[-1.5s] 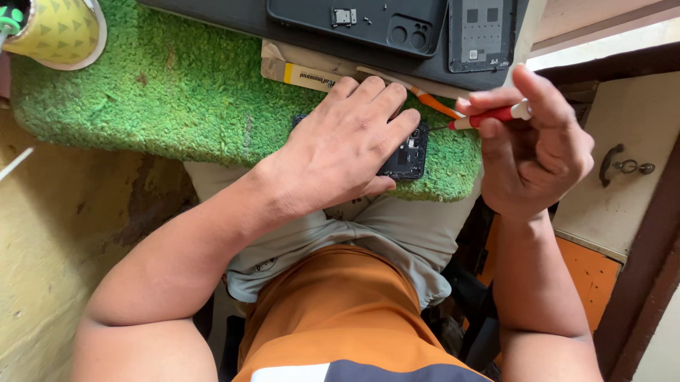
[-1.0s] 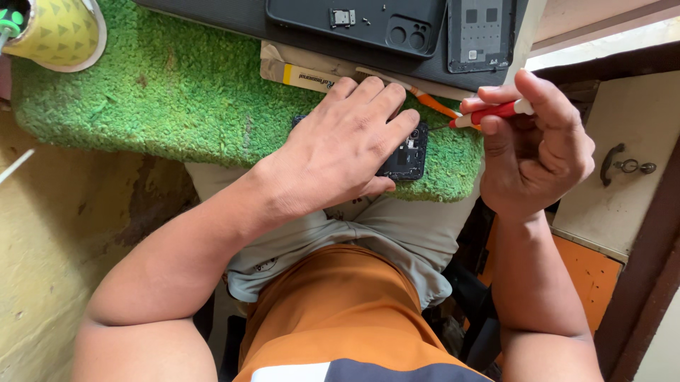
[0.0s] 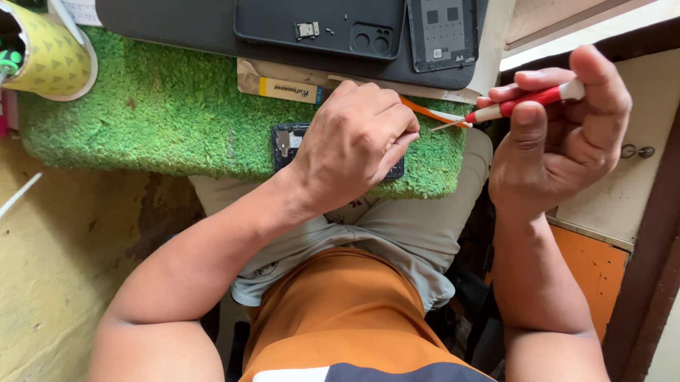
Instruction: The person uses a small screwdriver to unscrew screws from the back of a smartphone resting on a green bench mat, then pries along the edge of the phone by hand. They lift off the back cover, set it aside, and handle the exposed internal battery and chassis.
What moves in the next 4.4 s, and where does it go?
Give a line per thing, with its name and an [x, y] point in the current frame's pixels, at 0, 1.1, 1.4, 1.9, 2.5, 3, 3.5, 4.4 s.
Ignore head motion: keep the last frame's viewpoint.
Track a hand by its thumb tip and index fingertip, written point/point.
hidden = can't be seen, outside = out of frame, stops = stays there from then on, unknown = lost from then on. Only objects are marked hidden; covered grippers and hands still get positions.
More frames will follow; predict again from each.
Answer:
red and white precision screwdriver: [516, 106] [428, 105] [421, 116] [400, 128] [424, 116] [461, 98] [465, 95] [420, 106]
left hand: [412, 137]/[403, 136] [323, 64]/[320, 64] [348, 159]/[338, 136] [335, 189]/[347, 136] [338, 187]/[349, 132] [381, 153]/[372, 141] [378, 149]/[373, 143] [333, 110]/[315, 111]
right hand: [522, 112]/[576, 67] [433, 102]/[463, 64] [412, 112]/[438, 83] [392, 130]/[407, 107] [416, 115]/[441, 91] [480, 91]/[510, 52] [493, 84]/[508, 53] [411, 103]/[437, 75]

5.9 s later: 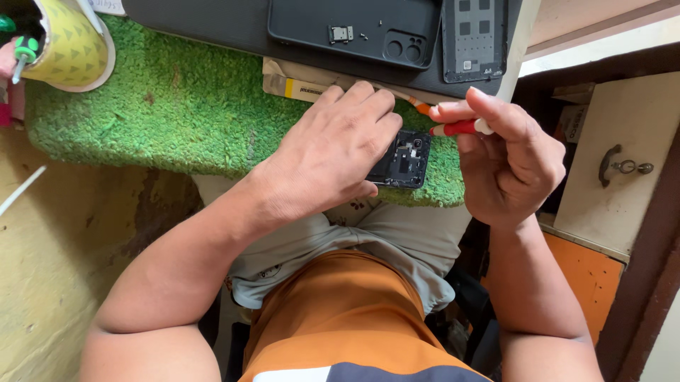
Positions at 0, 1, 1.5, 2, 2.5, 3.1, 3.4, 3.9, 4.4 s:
red and white precision screwdriver: [459, 128] [464, 119] [499, 105] [492, 103] [488, 104] [461, 116] [455, 113] [451, 128] [445, 119]
left hand: [369, 189]/[389, 127] [412, 126]/[411, 121] [403, 114]/[398, 117] [394, 117]/[395, 113] [374, 70]/[365, 65] [342, 26]/[333, 34] [374, 128]/[352, 114] [347, 188]/[369, 123] [344, 183]/[368, 124]
right hand: [444, 134]/[466, 103] [444, 124]/[483, 86] [509, 107]/[543, 70] [498, 107]/[530, 73] [495, 104]/[525, 70] [466, 117]/[493, 83] [461, 116]/[487, 85] [437, 123]/[476, 101] [438, 116]/[460, 84]

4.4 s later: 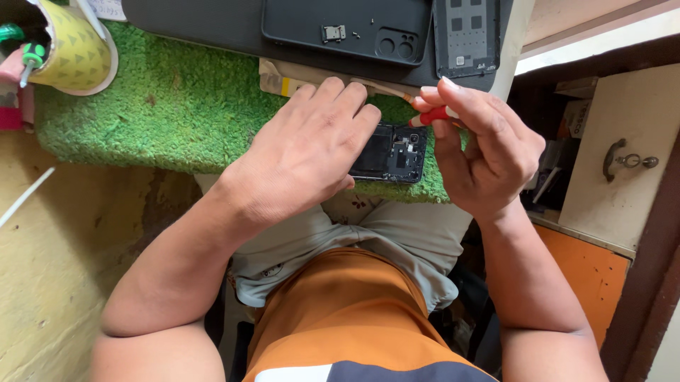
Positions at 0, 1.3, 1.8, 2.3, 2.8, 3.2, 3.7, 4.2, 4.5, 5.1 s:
red and white precision screwdriver: [433, 116] [433, 115] [431, 117] [426, 133] [427, 127] [421, 134] [425, 125] [434, 118] [452, 119] [480, 129]
left hand: [343, 179]/[364, 123] [345, 171]/[389, 130] [344, 170]/[387, 135] [342, 180]/[385, 133] [339, 176]/[385, 137] [341, 180]/[385, 137] [338, 176]/[385, 137] [358, 179]/[384, 134] [383, 129]/[375, 130] [384, 126]/[380, 126]
right hand: [428, 113]/[445, 82] [425, 114]/[442, 82] [425, 120]/[440, 84] [423, 128]/[429, 108] [426, 126]/[435, 94] [416, 125]/[423, 109] [417, 121]/[430, 97] [435, 116]/[457, 82] [455, 116]/[484, 82] [477, 131]/[514, 97]

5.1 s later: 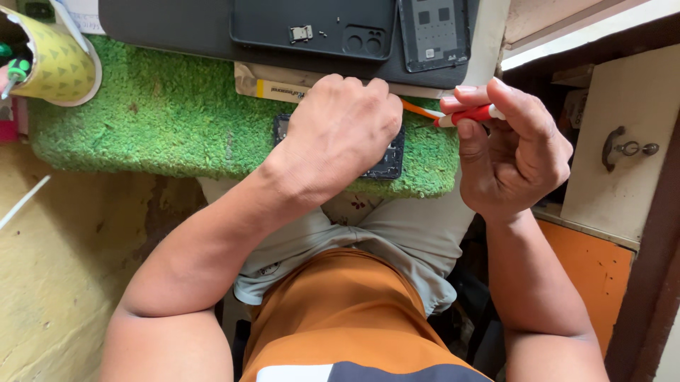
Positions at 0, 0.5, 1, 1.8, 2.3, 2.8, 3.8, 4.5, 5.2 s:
red and white precision screwdriver: [466, 116] [476, 115] [477, 114] [423, 129] [412, 147] [423, 140] [415, 144] [419, 145] [423, 135]
left hand: [375, 120]/[372, 120] [368, 117]/[369, 112] [360, 100]/[362, 88] [314, 49]/[308, 49] [342, 167]/[345, 126] [336, 178]/[354, 118] [338, 176]/[358, 116] [345, 176]/[362, 116] [381, 138]/[379, 127]
right hand: [465, 118]/[497, 81] [475, 119]/[506, 83] [473, 115]/[505, 79] [424, 133]/[444, 96] [389, 151]/[421, 123] [397, 145]/[437, 110] [393, 150]/[417, 118] [412, 159]/[426, 113] [422, 135]/[437, 107]

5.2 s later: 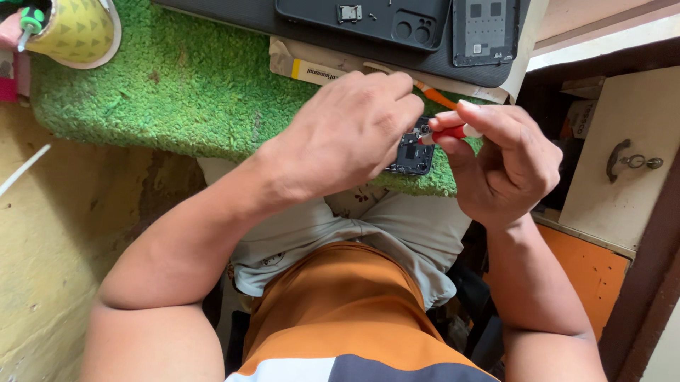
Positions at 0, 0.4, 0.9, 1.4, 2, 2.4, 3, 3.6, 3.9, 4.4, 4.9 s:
red and white precision screwdriver: [446, 134] [449, 138] [465, 135] [491, 127] [456, 148] [439, 157] [430, 169] [423, 169] [420, 170] [432, 165] [438, 149]
left hand: [398, 133]/[398, 121] [398, 154]/[400, 137] [404, 138]/[398, 136] [376, 64]/[378, 62] [363, 40]/[354, 39] [370, 165]/[367, 123] [354, 170]/[362, 127] [357, 168]/[367, 123] [357, 168]/[367, 119] stops
right hand: [444, 134]/[464, 106] [443, 136]/[471, 107] [475, 135]/[491, 120] [507, 123]/[532, 109] [463, 144]/[484, 128] [438, 155]/[460, 139] [423, 167]/[444, 156] [423, 174]/[426, 163] [422, 168]/[427, 151] [424, 166]/[435, 144] [436, 156]/[450, 128]

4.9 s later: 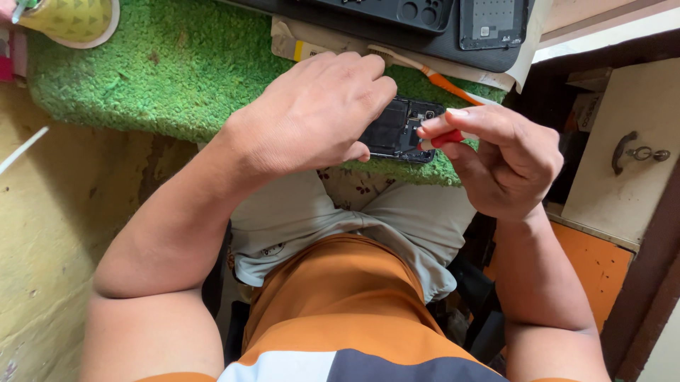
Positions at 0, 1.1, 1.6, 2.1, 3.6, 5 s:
red and white precision screwdriver: [442, 139] [446, 146] [487, 138] [500, 131] [495, 109] [490, 111]
left hand: [361, 155]/[369, 105] [391, 146]/[393, 138] [400, 156]/[393, 155] [398, 117]/[398, 107] [311, 77]/[298, 84] [303, 102]/[301, 100]
right hand: [439, 146]/[455, 116] [440, 147]/[465, 124] [484, 136]/[517, 114] [495, 133]/[532, 105] [495, 105]/[525, 73] [481, 110]/[511, 77]

